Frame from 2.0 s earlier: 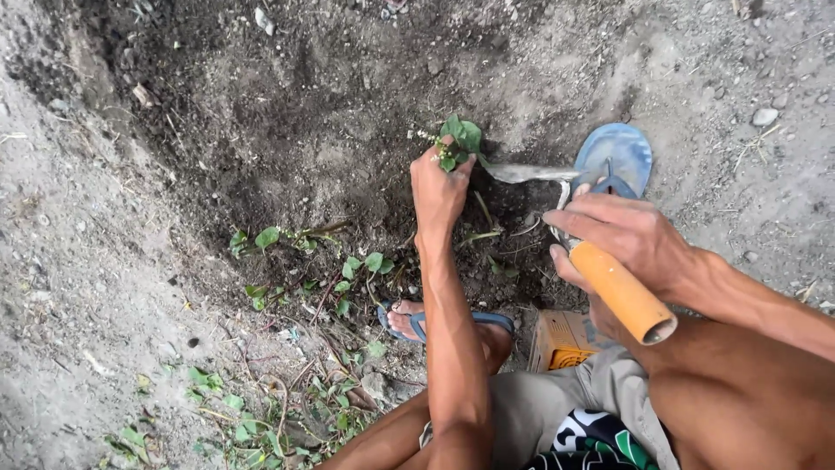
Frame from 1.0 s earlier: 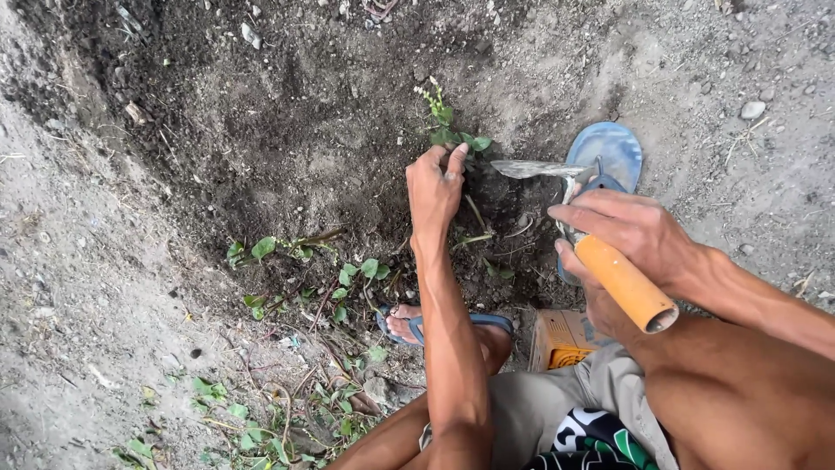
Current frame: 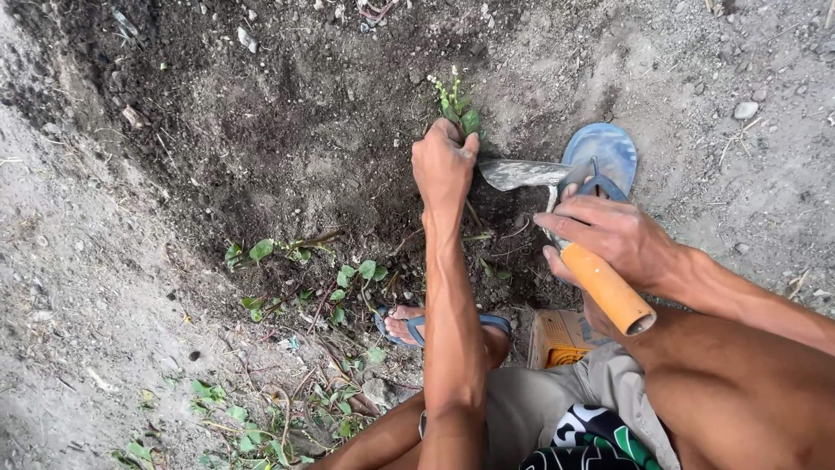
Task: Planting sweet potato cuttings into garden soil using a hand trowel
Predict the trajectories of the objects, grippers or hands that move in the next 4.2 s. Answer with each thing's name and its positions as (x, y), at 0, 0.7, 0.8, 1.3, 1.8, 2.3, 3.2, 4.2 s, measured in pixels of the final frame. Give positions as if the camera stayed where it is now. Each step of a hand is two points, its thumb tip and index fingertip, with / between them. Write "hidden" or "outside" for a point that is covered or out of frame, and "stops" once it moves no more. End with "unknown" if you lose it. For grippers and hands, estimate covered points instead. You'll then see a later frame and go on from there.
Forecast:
hand trowel with orange handle: (562, 245) (563, 244) (570, 244) (564, 250) (652, 159) (566, 19) (584, 17) (584, 17)
leafy cutting with white buds: (455, 111) (445, 148) (446, 147) (460, 157) (460, 160) (461, 159) (481, 165) (494, 160)
left hand: (478, 142)/(468, 149) (466, 164)/(462, 157) (468, 164)/(464, 154) (478, 168)/(476, 162) (466, 164)/(473, 156) (474, 163)/(474, 156) (482, 177)/(483, 161) (455, 181)/(443, 157)
right hand: (548, 244)/(538, 223) (550, 246)/(536, 220) (556, 246)/(541, 221) (553, 248)/(539, 227) (625, 166)/(620, 141) (542, 35)/(525, 36) (501, 163)/(496, 158) (484, 163)/(486, 153)

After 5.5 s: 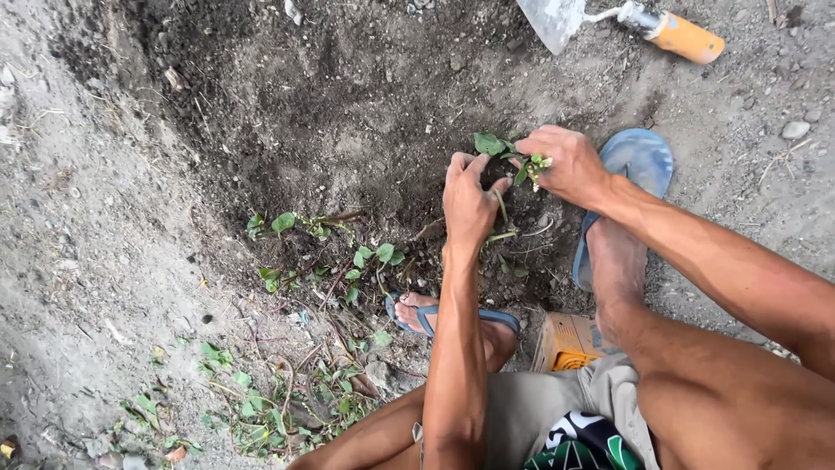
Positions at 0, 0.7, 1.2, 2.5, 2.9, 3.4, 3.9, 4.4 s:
leafy cutting with white buds: (519, 161) (500, 162) (501, 158) (511, 161) (511, 157) (510, 171) (499, 164) (511, 159)
left hand: (510, 184)/(492, 159) (515, 165)/(505, 155) (512, 162)/(504, 146) (502, 167)/(496, 155) (501, 172)/(501, 154) (500, 175)/(502, 157) (495, 170)/(498, 158) (499, 164)/(501, 157)
right hand: (523, 157)/(516, 156) (531, 174)/(521, 164) (536, 162)/(525, 152) (526, 157)/(524, 156) (538, 159)/(534, 155) (525, 167)/(520, 164) (514, 164)/(513, 162) (505, 166)/(529, 166)

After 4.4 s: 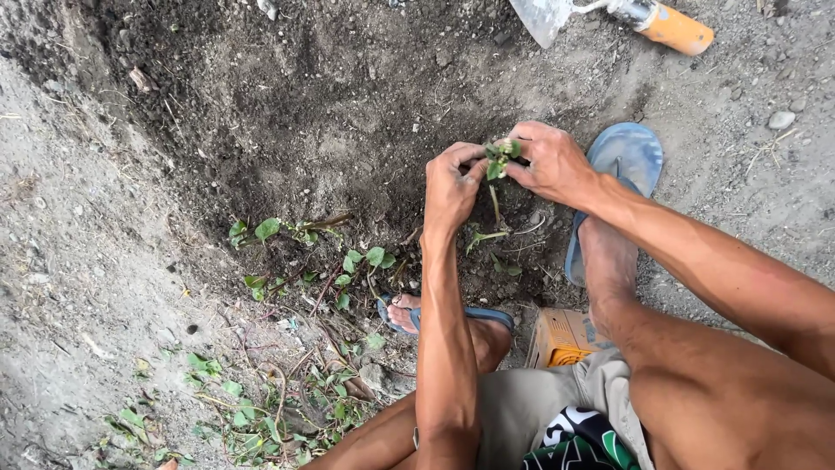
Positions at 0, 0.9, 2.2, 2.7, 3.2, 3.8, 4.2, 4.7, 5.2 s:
leafy cutting with white buds: (501, 157) (503, 146) (503, 151) (496, 156) (487, 149) (480, 161) (502, 159) stops
left hand: (489, 162)/(491, 155) (498, 166)/(488, 157) (483, 154)/(486, 147) (499, 165)/(496, 144) (497, 149)/(496, 140) (499, 156)/(496, 153) (498, 168)/(499, 148) (493, 163)/(499, 154) (479, 181)/(459, 137)
right hand: (495, 163)/(520, 163) (495, 156)/(517, 167) (503, 150)/(518, 166) (502, 160)/(514, 159) (512, 167)/(508, 148) (523, 152)/(511, 129) (515, 156)/(505, 146) (500, 160)/(500, 153) (503, 155)/(503, 153)

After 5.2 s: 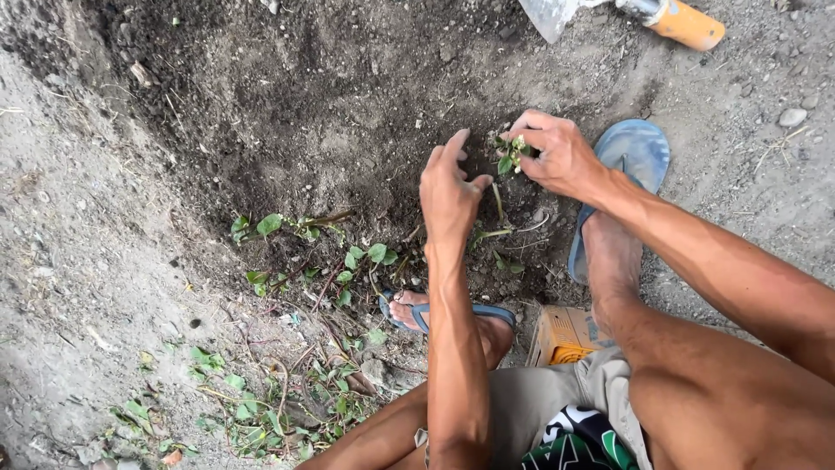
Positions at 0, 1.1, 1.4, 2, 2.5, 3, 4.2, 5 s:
left hand: (484, 179)/(464, 135) (491, 170)/(486, 166) (483, 160)/(476, 160) (490, 166)/(480, 136) (494, 171)/(485, 140) (502, 167)/(496, 141) (484, 173)/(479, 119) (484, 175)/(478, 138)
right hand: (508, 153)/(508, 151) (504, 152)/(525, 156) (505, 153)/(527, 160) (511, 155)/(511, 153) (533, 150)/(518, 128) (519, 165)/(518, 155) (525, 151)/(512, 135) (524, 168)/(512, 149)

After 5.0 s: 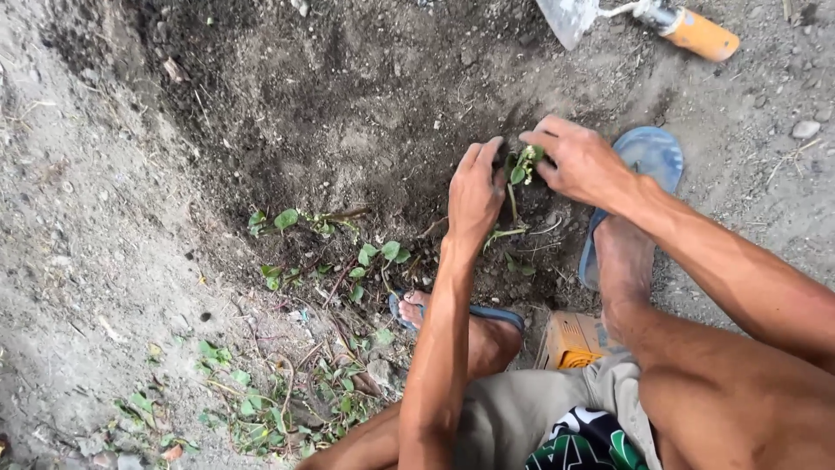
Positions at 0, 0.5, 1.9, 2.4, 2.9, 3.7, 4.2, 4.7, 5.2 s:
left hand: (501, 174)/(497, 138) (504, 179)/(506, 154) (495, 172)/(505, 141) (507, 174)/(505, 155) (507, 175)/(505, 132) (510, 177)/(507, 146) (509, 177)/(513, 153) stops
right hand: (542, 167)/(531, 148) (537, 168)/(532, 159) (531, 145)/(524, 136) (552, 165)/(539, 137) (543, 154)/(528, 132) (541, 162)/(523, 144) (537, 166)/(526, 155) (537, 167)/(523, 154) (551, 158)/(543, 143)

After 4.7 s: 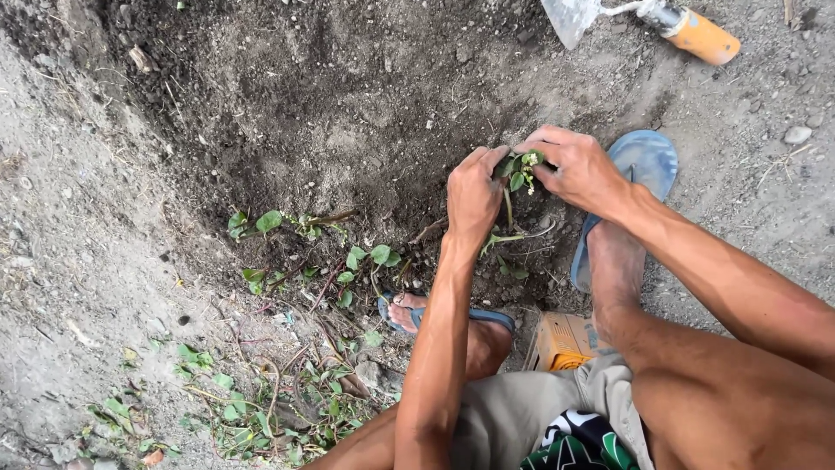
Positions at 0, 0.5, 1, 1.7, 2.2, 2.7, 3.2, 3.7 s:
leafy cutting with white buds: (522, 170) (522, 170) (536, 135) (526, 159) stops
left hand: (504, 173)/(509, 154) (510, 172)/(509, 153) (506, 172)/(508, 139) (503, 178)/(515, 159) (499, 166)/(513, 140) (500, 168)/(504, 120) (498, 166)/(506, 146) (508, 158)/(504, 141)
right hand: (533, 170)/(520, 156) (548, 161)/(540, 145) (527, 157)/(539, 163) (557, 177)/(544, 144) (567, 129)/(566, 87) (549, 155)/(540, 126) (526, 165)/(528, 155) (527, 167)/(530, 155)

